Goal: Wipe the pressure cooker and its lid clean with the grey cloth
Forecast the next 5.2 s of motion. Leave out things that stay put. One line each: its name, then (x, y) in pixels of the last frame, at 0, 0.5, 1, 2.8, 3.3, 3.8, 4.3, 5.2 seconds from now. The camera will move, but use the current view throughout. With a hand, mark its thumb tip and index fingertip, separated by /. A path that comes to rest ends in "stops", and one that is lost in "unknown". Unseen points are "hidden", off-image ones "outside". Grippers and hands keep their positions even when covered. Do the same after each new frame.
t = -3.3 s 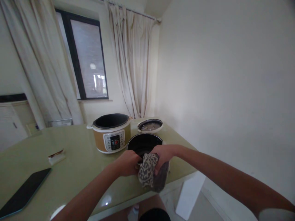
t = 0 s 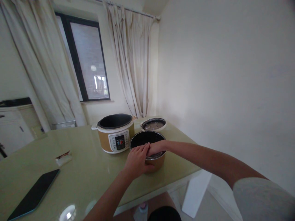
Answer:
grey patterned cloth: (155, 155) (149, 138) (155, 153) (153, 147) (158, 147) (155, 146) (152, 158) (154, 156)
left hand: (152, 167)/(150, 144) (152, 171)/(144, 164) (154, 168)/(150, 149) (149, 155)/(149, 155) (150, 155)/(155, 146) (141, 143)/(151, 128) (155, 154)/(148, 152) (155, 164)/(147, 154)
right hand: (143, 158)/(142, 155) (151, 145)/(151, 148) (151, 157)/(152, 154) (151, 163)/(159, 145) (152, 163)/(157, 148) (152, 162)/(158, 146) (157, 160)/(162, 143) (154, 162)/(162, 143)

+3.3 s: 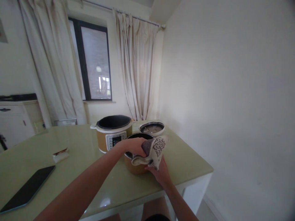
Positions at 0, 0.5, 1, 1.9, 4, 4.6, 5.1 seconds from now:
grey patterned cloth: (153, 151) (150, 150) (147, 161) (149, 159) (154, 156) (140, 159) (157, 154)
copper inner pot with black lining: (139, 156) (141, 157) (142, 150) (141, 150) (140, 149) (142, 148) (140, 150)
left hand: (145, 158)/(151, 150) (137, 145)/(148, 132) (149, 158)/(143, 155) (149, 168)/(142, 157) (154, 163)/(147, 155) (136, 163)/(134, 156) (159, 159)/(151, 154)
right hand: (147, 167)/(153, 152) (147, 165)/(154, 149) (151, 164)/(158, 147) (149, 166)/(158, 147) (147, 169)/(151, 153) (147, 168)/(157, 147) (149, 167)/(150, 154)

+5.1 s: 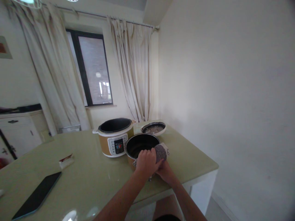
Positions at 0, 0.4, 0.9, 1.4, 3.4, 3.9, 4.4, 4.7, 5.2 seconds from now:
grey patterned cloth: (159, 153) (141, 161) (159, 151) (143, 159) hidden (144, 168) (140, 163) (137, 168) (135, 167)
copper inner pot with black lining: (142, 151) (144, 150) (143, 150) (144, 149) (149, 149) (152, 148) (156, 149) (151, 149) (152, 149)
left hand: (162, 158)/(154, 154) (140, 165)/(137, 156) (161, 155)/(151, 154) (140, 163)/(137, 156) unknown
right hand: (153, 168)/(153, 154) (150, 168)/(159, 146) (151, 169)/(154, 153) (148, 169)/(158, 146) (150, 157)/(156, 157) (149, 159)/(154, 157) (145, 157)/(150, 155) (141, 159)/(148, 156) (139, 162)/(147, 157)

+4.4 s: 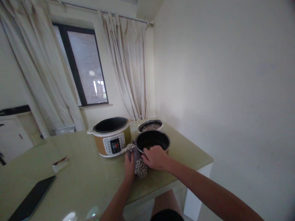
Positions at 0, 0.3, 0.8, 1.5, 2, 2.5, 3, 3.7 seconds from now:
grey patterned cloth: (138, 161) (134, 167) (132, 166) (130, 164) (129, 166) (153, 181) (151, 156) (152, 157)
copper inner pot with black lining: (153, 147) (147, 147) (149, 147) (145, 150) (143, 149) (143, 145) stops
right hand: (142, 155)/(147, 153) (138, 158)/(145, 154) (136, 161)/(144, 156) (139, 159)/(146, 159) (134, 163)/(141, 157) (142, 150)/(147, 153) (152, 179)/(154, 164) (153, 161)/(158, 149)

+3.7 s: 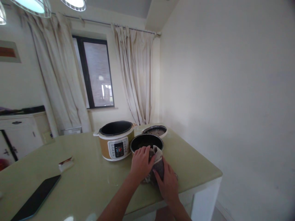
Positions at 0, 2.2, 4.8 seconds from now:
grey patterned cloth: (156, 165) (160, 176) (179, 169)
copper inner pot with black lining: (146, 150) (144, 159) (178, 146)
left hand: (153, 155)/(151, 152) (149, 167)/(140, 171) (173, 153)/(173, 140)
right hand: (156, 168)/(162, 156) (161, 160)/(164, 152) (181, 163)/(183, 158)

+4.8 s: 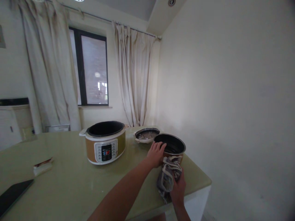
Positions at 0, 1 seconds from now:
gold and white pressure cooker body: (106, 142) (107, 151)
left hand: (163, 158)/(165, 145) (120, 146)/(111, 147)

